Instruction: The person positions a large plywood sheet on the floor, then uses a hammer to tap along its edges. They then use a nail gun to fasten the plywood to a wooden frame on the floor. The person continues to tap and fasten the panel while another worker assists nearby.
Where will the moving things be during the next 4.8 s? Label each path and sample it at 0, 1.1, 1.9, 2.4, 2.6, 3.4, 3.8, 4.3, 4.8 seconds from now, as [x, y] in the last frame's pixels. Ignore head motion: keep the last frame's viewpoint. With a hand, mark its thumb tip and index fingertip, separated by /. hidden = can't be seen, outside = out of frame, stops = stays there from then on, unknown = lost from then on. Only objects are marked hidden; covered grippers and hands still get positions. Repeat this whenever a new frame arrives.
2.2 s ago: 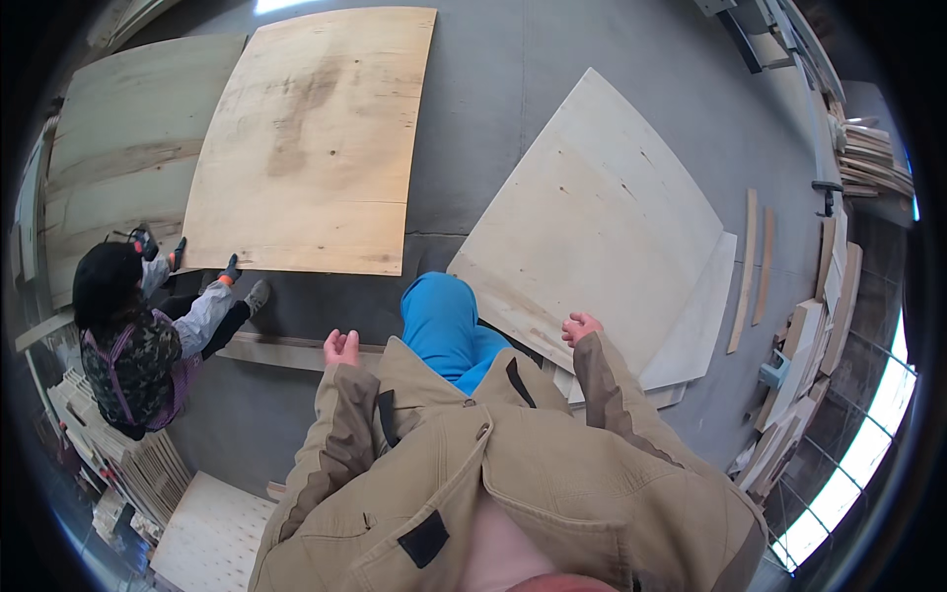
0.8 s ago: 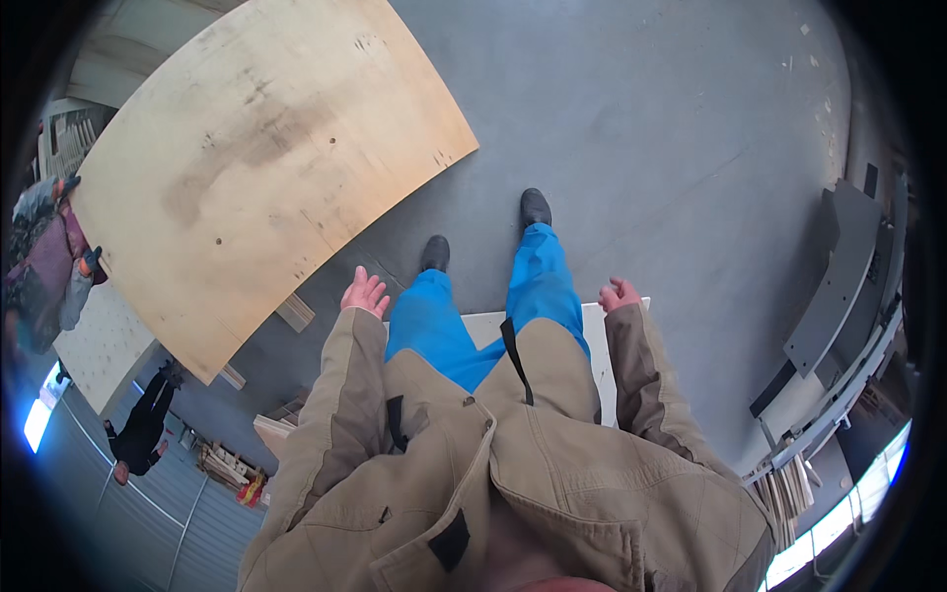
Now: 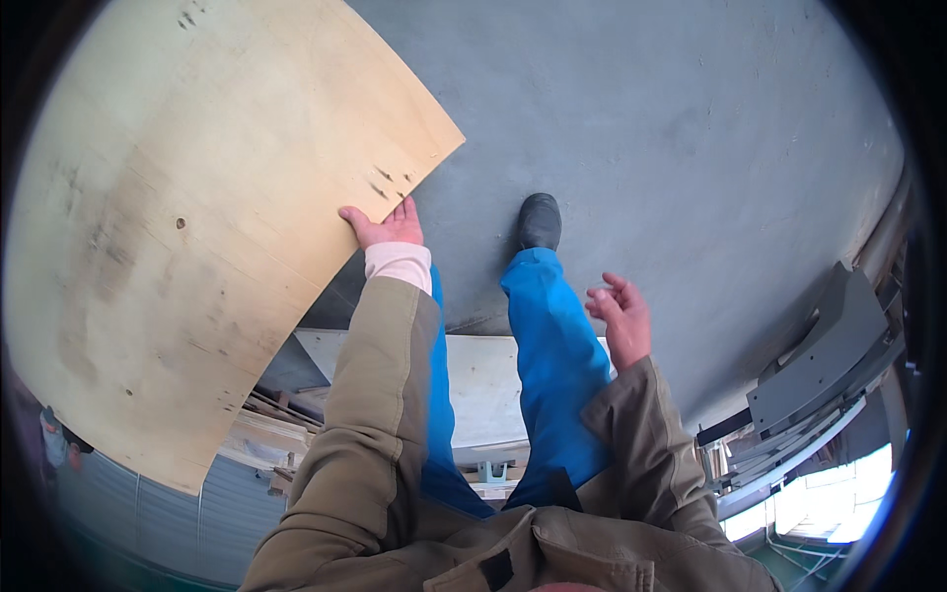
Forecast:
large plywood sheet with dark stain: [155, 222] [176, 264] [117, 244] [116, 257] [117, 263] [152, 207] [174, 194] [202, 187] [214, 196]
left hand: [338, 212]/[374, 192] [351, 350]/[366, 331] [229, 320]/[240, 307] [230, 319]/[240, 305] [226, 332]/[235, 318] [223, 295]/[232, 286] [217, 283]/[225, 277] [240, 269]/[251, 266] [246, 270]/[253, 265]
right hand: [602, 288]/[604, 273] [372, 173]/[382, 175] [162, 219]/[188, 215] [177, 258]/[201, 269] [183, 277]/[198, 290] [235, 276]/[247, 267] [234, 251]/[247, 240] stops

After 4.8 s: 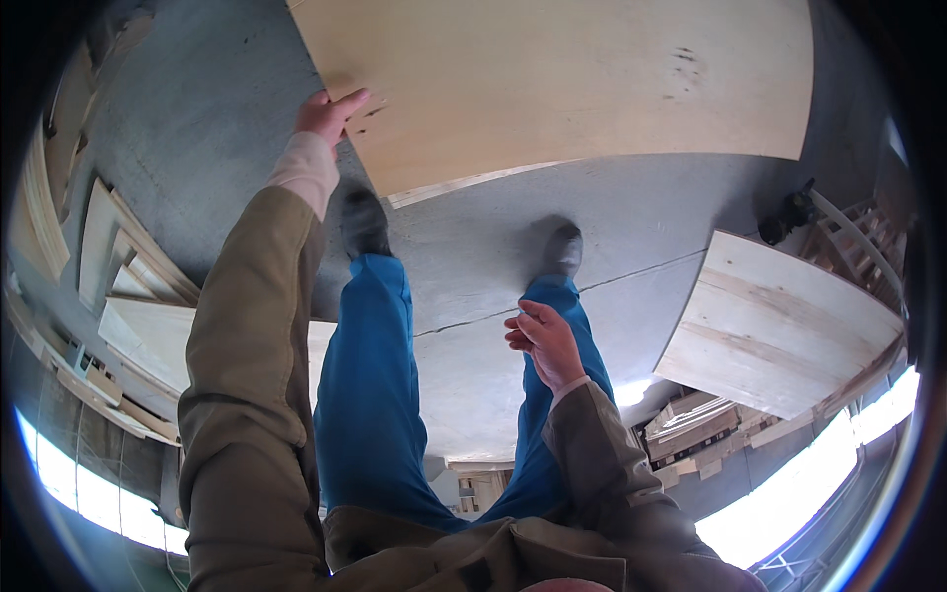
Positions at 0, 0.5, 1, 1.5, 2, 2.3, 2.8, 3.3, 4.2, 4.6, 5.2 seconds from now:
large plywood sheet with dark stain: [555, 59] [513, 29] [509, 29] [515, 27] [505, 89] [530, 95] [557, 88] [567, 92] outside stops
left hand: [364, 92]/[360, 89] [357, 145]/[359, 145] [334, 110]/[335, 108] [350, 110]/[348, 109] [354, 113]/[347, 113] [366, 112]/[362, 111] [377, 114]/[367, 110] [381, 111]/[368, 111] [338, 331]/[318, 315] [395, 430]/[367, 397] [390, 384]/[367, 351]
right hand: [524, 315]/[519, 305] [516, 312]/[513, 300] [547, 304]/[539, 288] [550, 303]/[541, 287] [552, 303]/[542, 286] [546, 300]/[537, 285] [540, 295]/[533, 280] [544, 295]/[535, 279] [599, 391]/[597, 372] [653, 423]/[654, 401] [634, 462]/[640, 447]

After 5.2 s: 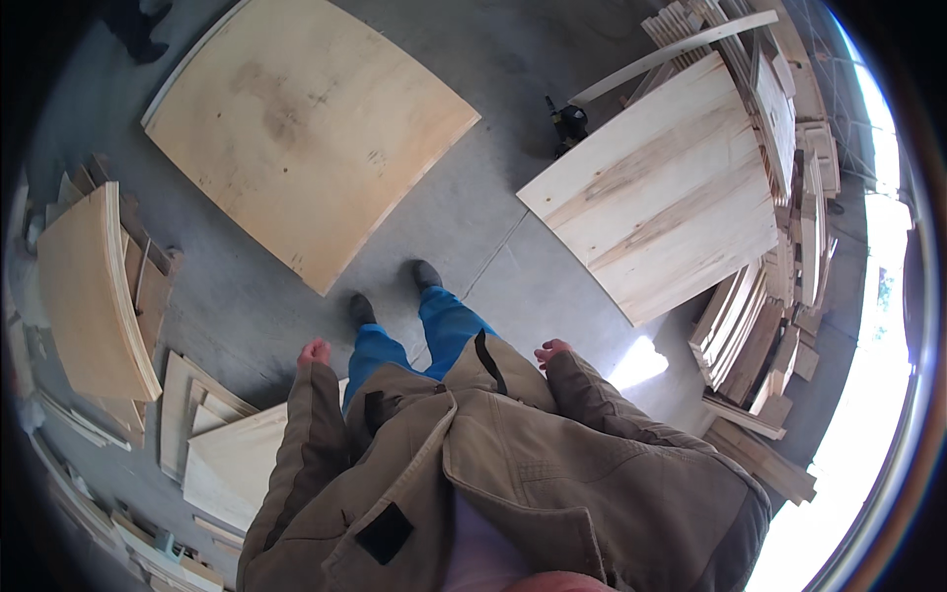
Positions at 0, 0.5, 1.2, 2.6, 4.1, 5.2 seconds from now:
left hand: [327, 344]/[319, 341] [300, 360]/[294, 355] [336, 283]/[331, 283] [401, 276]/[399, 283] [469, 362]/[473, 360] [397, 373]/[396, 375]
right hand: [534, 349]/[543, 342] [525, 302]/[533, 297] [576, 292]/[583, 289] [611, 153]/[613, 151] [589, 144]/[596, 142] [560, 166]/[566, 161]

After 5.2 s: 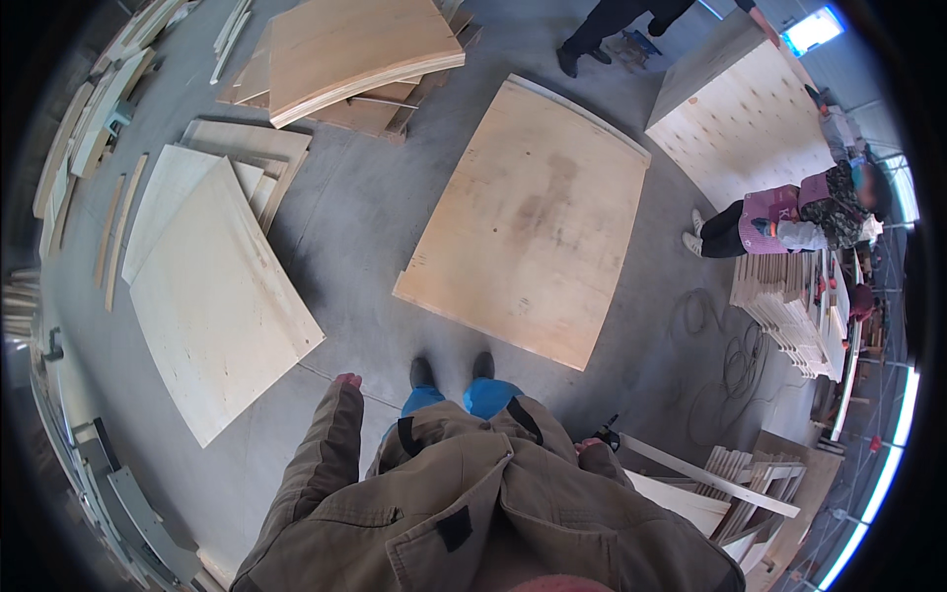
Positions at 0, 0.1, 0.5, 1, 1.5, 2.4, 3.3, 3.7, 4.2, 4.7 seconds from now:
claw hammer with metal handle: [386, 101] [386, 101] [386, 101] [386, 101] [386, 101] [379, 102] [392, 175] [385, 248] [381, 364] [423, 351]
left hand: [359, 377]/[353, 376] [353, 358]/[346, 356] [356, 318]/[350, 308] [304, 216]/[303, 211] [289, 168]/[281, 171] [328, 157]/[315, 158] [330, 159]/[319, 162] [316, 190]/[305, 186] [318, 220]/[316, 207] [331, 227]/[331, 216]
right hand: [573, 449]/[579, 451] [564, 442]/[565, 446] [553, 335]/[561, 334] [480, 358]/[498, 354] [427, 171]/[444, 165] [408, 117]/[411, 109] [372, 193]/[377, 206] [359, 257]/[348, 257] [367, 356]/[366, 348] [415, 336]/[416, 329]

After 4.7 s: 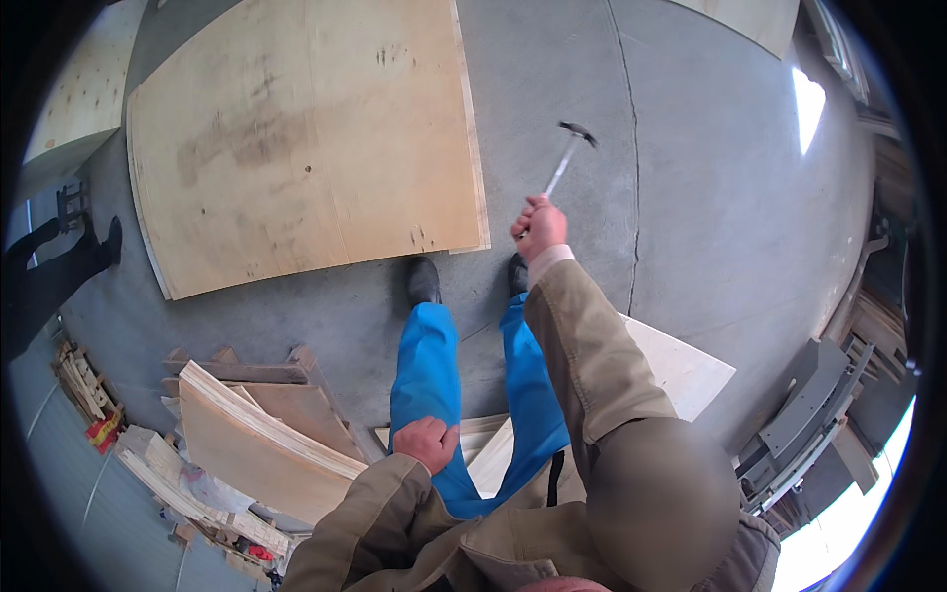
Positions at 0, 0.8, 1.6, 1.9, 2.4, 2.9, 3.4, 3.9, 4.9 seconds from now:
claw hammer with metal handle: [558, 173] [518, 207] [559, 227] [514, 232] [513, 239] [528, 234] [551, 214] [562, 256] [578, 267]
left hand: [455, 429]/[442, 438] [451, 421]/[436, 431] [454, 420]/[440, 430] [457, 419]/[441, 430] [459, 420]/[442, 430] [460, 418]/[444, 428] [460, 404]/[444, 412] [458, 402]/[441, 409] [516, 458]/[509, 459]
right hand: [541, 197]/[528, 201] [523, 241]/[516, 247] [542, 256]/[534, 260] [516, 268]/[512, 278] [508, 273]/[502, 281] [519, 266]/[513, 274] [541, 248]/[535, 260] [564, 296]/[563, 308] [638, 305]/[631, 280]

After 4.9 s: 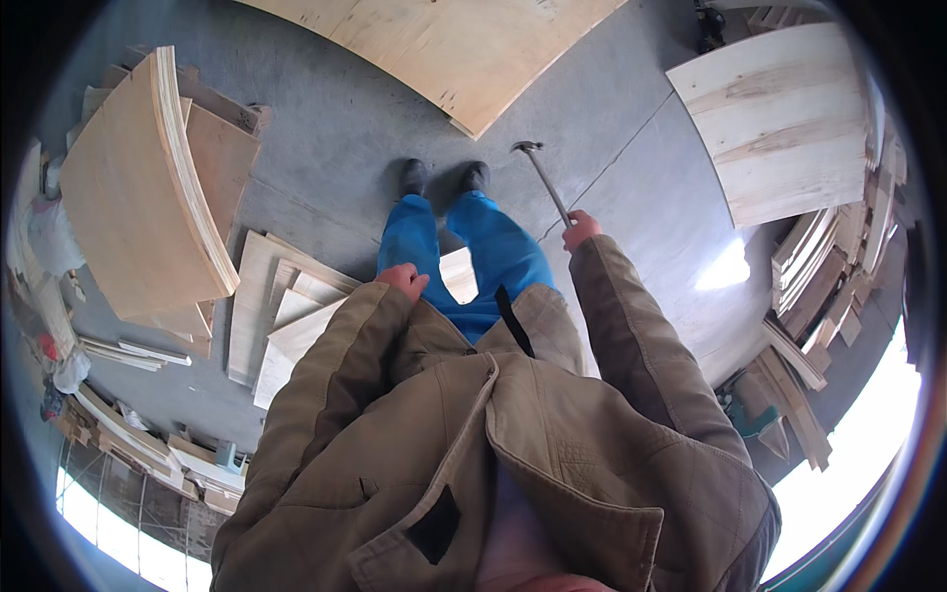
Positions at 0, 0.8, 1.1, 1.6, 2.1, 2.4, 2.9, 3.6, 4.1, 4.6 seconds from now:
claw hammer with metal handle: [547, 184] [465, 164] [449, 183] [457, 181] [467, 188] [457, 175] [449, 185] [601, 182] [651, 201] [706, 151]
left hand: [426, 277]/[413, 280] [444, 296]/[435, 305] [443, 294]/[434, 304] [441, 292]/[431, 301] [447, 285]/[438, 294] [449, 287]/[442, 297] [447, 284]/[439, 295] [396, 258]/[389, 269] [475, 185]/[463, 195] [475, 145]/[461, 152]
right hand: [566, 230]/[568, 216] [488, 191]/[489, 194] [481, 201]/[481, 202] [488, 206]/[489, 206] [490, 214]/[493, 214] [487, 195]/[487, 195] [480, 204]/[483, 204] [612, 221]/[612, 218] [657, 240]/[656, 237] [715, 184]/[713, 183]

